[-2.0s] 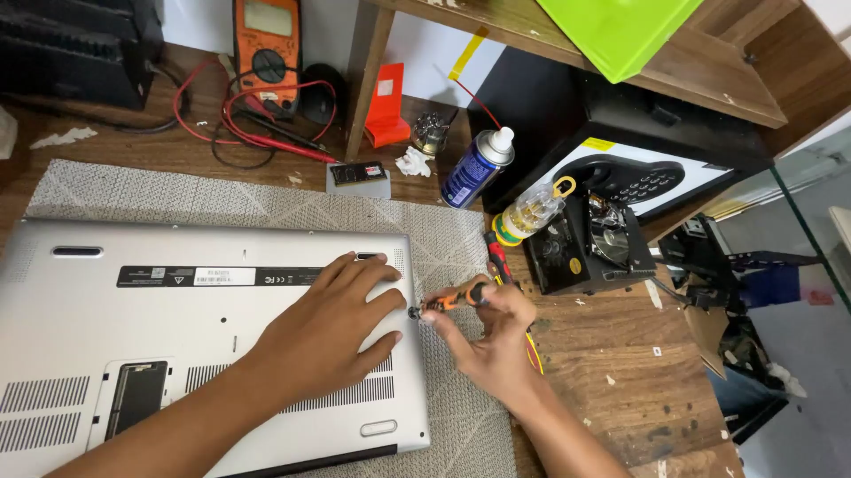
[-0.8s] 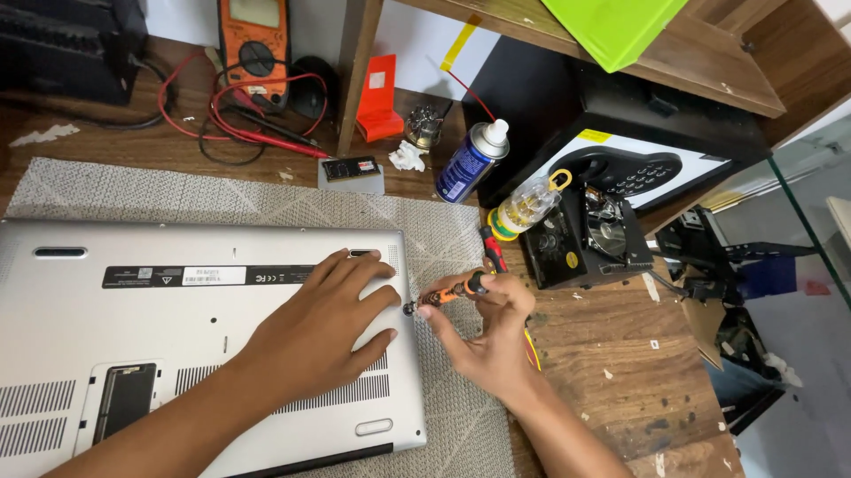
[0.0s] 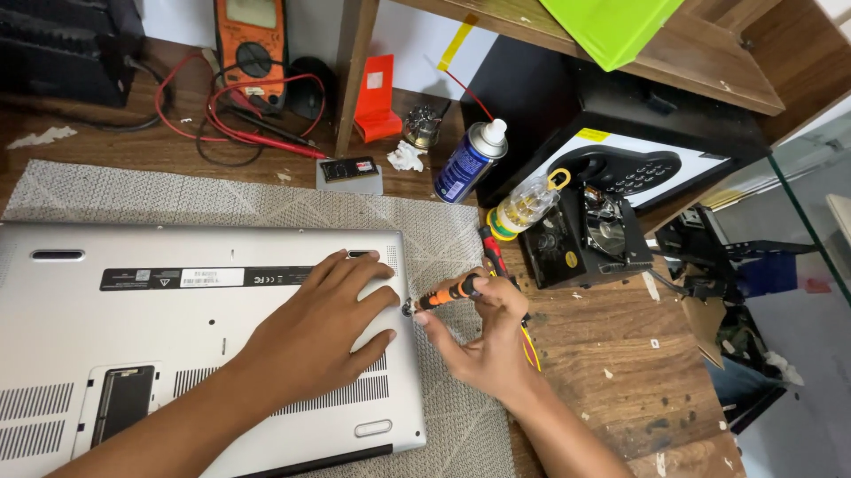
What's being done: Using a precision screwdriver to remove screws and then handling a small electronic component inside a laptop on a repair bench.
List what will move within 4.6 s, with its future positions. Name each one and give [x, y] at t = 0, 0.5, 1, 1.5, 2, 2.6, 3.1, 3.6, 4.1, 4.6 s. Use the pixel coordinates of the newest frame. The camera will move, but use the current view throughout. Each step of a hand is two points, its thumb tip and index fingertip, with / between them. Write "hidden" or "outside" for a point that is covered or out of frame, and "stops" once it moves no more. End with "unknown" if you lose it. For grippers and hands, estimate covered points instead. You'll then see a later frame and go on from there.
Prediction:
left hand: [389, 338]/[392, 309] [390, 339]/[393, 312] [390, 339]/[391, 311] [389, 338]/[393, 310] [390, 341]/[396, 315] [395, 341]/[393, 327] [399, 360]/[415, 336] [401, 362]/[416, 338] [401, 361]/[414, 335] [402, 365]/[422, 319]
right hand: [424, 318]/[474, 286] [425, 317]/[473, 282] [425, 318]/[467, 286] [427, 317]/[467, 288] [429, 317]/[462, 285] [425, 315]/[478, 290] [422, 314]/[468, 290] [424, 318]/[460, 289] [419, 319]/[473, 291] [432, 313]/[491, 295]

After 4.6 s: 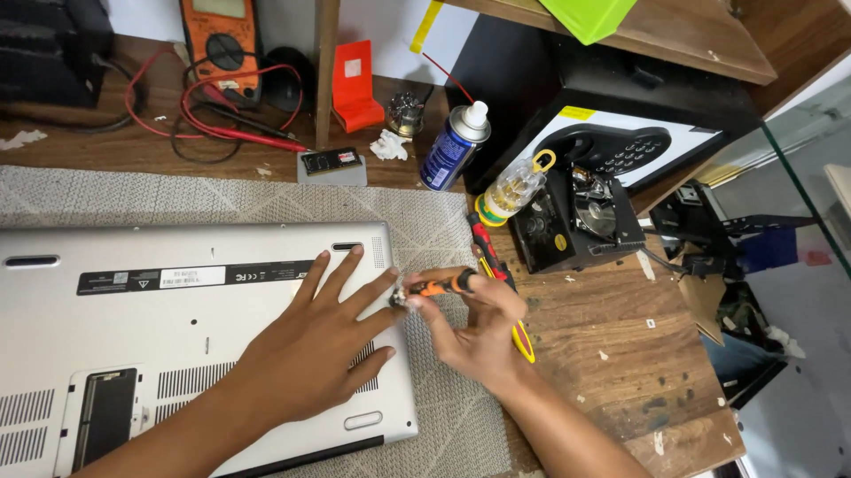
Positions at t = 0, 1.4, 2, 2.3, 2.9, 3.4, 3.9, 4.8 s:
orange and black precision screwdriver: [433, 287] [453, 278] [443, 280] [441, 278] [436, 275] [435, 276] [438, 276] [449, 268]
left hand: [389, 357]/[408, 309] [406, 341]/[400, 318] [398, 335]/[406, 313] [390, 323]/[401, 304] [394, 326]/[386, 312] [390, 318]/[377, 315] [388, 317]/[377, 313] [378, 312]/[378, 313]
right hand: [416, 302]/[470, 281] [440, 287]/[489, 242] [429, 296]/[484, 248] [428, 299]/[488, 246] [424, 297]/[487, 247] [421, 297]/[480, 249] [422, 296]/[483, 247] [433, 284]/[501, 239]

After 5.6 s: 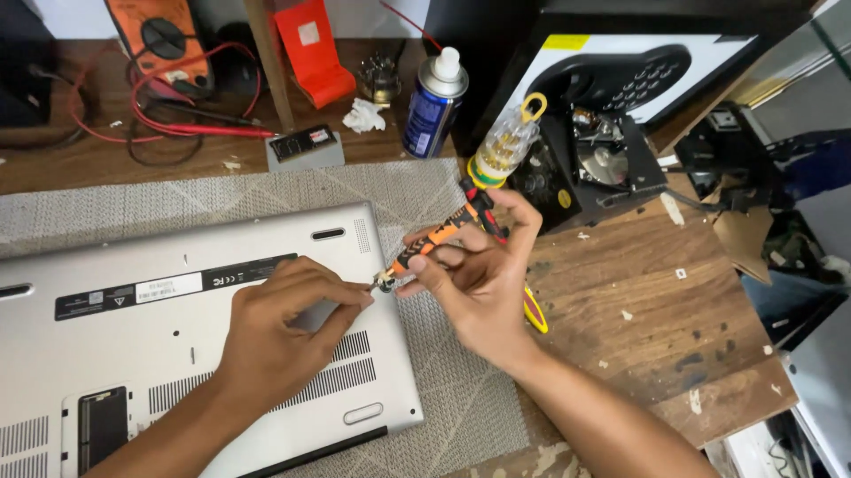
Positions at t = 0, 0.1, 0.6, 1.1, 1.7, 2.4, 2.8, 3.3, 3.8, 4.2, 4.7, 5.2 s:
left hand: [366, 306]/[367, 303] [367, 305]/[366, 303] [364, 308]/[358, 310] [358, 308]/[358, 306] [364, 311]/[361, 308] [355, 312]/[349, 305] [356, 312]/[350, 299] [360, 304]/[351, 305] [363, 305]/[351, 309] [364, 306]/[352, 313] [364, 310]/[354, 311] [355, 313]/[358, 309]

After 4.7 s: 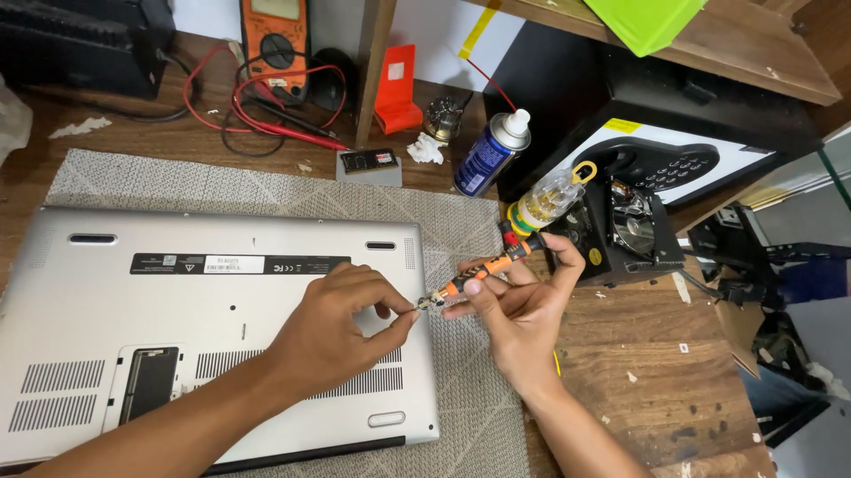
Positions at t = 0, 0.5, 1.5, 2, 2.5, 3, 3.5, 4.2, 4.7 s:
orange and black precision screwdriver: [480, 272] [481, 272] [347, 261] outside outside outside outside outside outside
left hand: [414, 319]/[407, 318] [406, 320]/[411, 317] [81, 343]/[73, 340] outside outside outside outside outside outside
right hand: [471, 284]/[531, 247] [469, 285]/[540, 241] [340, 271]/[415, 214] outside outside outside outside outside outside

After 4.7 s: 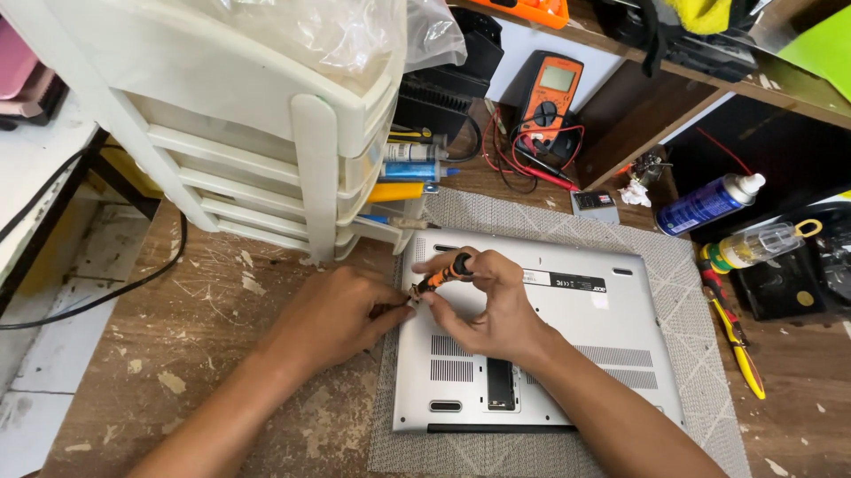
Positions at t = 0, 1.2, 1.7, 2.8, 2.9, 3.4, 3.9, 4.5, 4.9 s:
right hand: [423, 292]/[462, 263] [430, 294]/[465, 268] [431, 297]/[466, 271] [434, 297]/[472, 263] [427, 292]/[467, 252] [423, 293]/[466, 255] [421, 303]/[450, 276] [425, 301]/[459, 266] [425, 300]/[462, 265]

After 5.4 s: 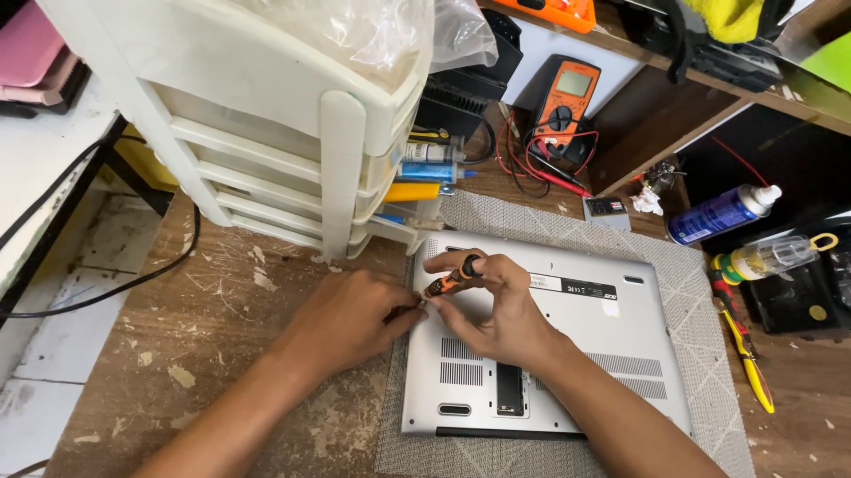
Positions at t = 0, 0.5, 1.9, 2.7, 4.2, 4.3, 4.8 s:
left hand: [412, 321]/[414, 314] [412, 320]/[415, 314] [414, 338]/[409, 315] [411, 349]/[410, 345] [407, 323]/[412, 313] stops
right hand: [436, 300]/[472, 265] [436, 293]/[472, 257] [435, 298]/[468, 269] [433, 299]/[462, 264] [435, 291]/[467, 243] [438, 291]/[465, 245] [440, 299]/[459, 266]

